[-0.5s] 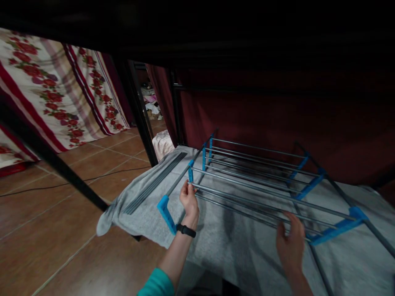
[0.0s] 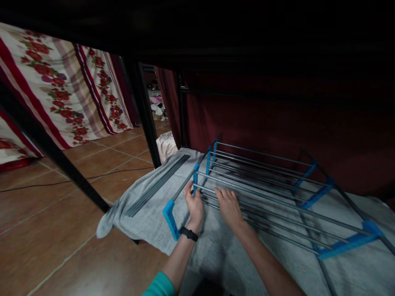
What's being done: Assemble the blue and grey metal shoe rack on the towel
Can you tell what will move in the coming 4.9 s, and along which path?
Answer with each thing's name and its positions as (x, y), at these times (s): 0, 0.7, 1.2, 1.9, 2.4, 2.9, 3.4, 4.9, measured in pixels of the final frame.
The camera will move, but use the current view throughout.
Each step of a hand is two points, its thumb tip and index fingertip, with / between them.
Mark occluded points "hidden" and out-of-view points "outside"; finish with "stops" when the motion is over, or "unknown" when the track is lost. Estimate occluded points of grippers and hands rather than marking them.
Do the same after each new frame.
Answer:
left hand: (197, 190)/(193, 182) (200, 180)/(200, 178) unknown
right hand: (222, 198)/(214, 190) (211, 192)/(205, 186) (197, 184)/(197, 184) (195, 181)/(197, 183) (196, 181)/(197, 182) (196, 181)/(196, 183) (195, 181)/(197, 183) (197, 184)/(197, 183)

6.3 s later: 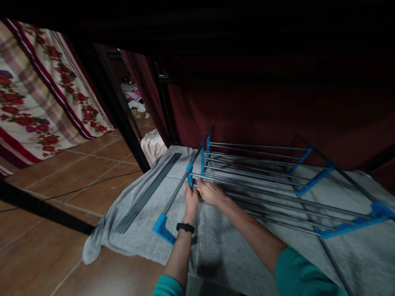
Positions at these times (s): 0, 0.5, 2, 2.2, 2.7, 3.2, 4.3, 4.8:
blue and grey metal shoe rack: (258, 188) (258, 188) (264, 190) (262, 188) (253, 188) (255, 189) (249, 187) (248, 187)
left hand: (196, 188)/(194, 183) (195, 189)/(194, 184) (273, 189)/(272, 189) (272, 188)/(273, 189) (263, 164)/(262, 161) (204, 138)/(200, 142) (211, 148)/(207, 149) (212, 152)/(208, 150)
right hand: (198, 189)/(196, 185) (196, 188)/(197, 186) (391, 211)/(366, 197) (377, 214)/(356, 195) (361, 188)/(351, 177) (260, 163)/(255, 155) (243, 158)/(240, 157) (243, 157)/(240, 157)

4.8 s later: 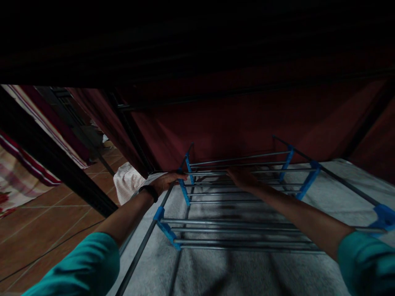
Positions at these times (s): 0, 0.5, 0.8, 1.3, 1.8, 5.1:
blue and grey metal shoe rack: (242, 212) (241, 215) (239, 214) (238, 212) (241, 215) (251, 207)
left hand: (190, 179)/(187, 176) (187, 175)/(185, 174) (188, 174)/(185, 174) (187, 172)/(183, 174) (187, 171)/(184, 173) (223, 186)/(228, 183)
right hand: (228, 175)/(226, 175) (224, 174)/(222, 174) (234, 171)/(232, 166) (319, 160)/(315, 165) (314, 173)/(302, 166) unknown

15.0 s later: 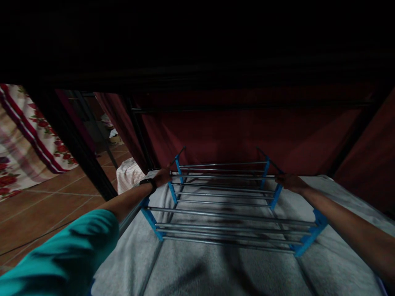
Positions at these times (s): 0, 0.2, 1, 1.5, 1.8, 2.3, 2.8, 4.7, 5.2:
right hand: (277, 180)/(273, 181) (276, 179)/(273, 179) (275, 179)/(274, 180) (274, 179)/(273, 181) (274, 180)/(273, 180) (274, 180)/(273, 180) (274, 179)/(273, 180) (275, 177)/(273, 181) (275, 175)/(274, 172)

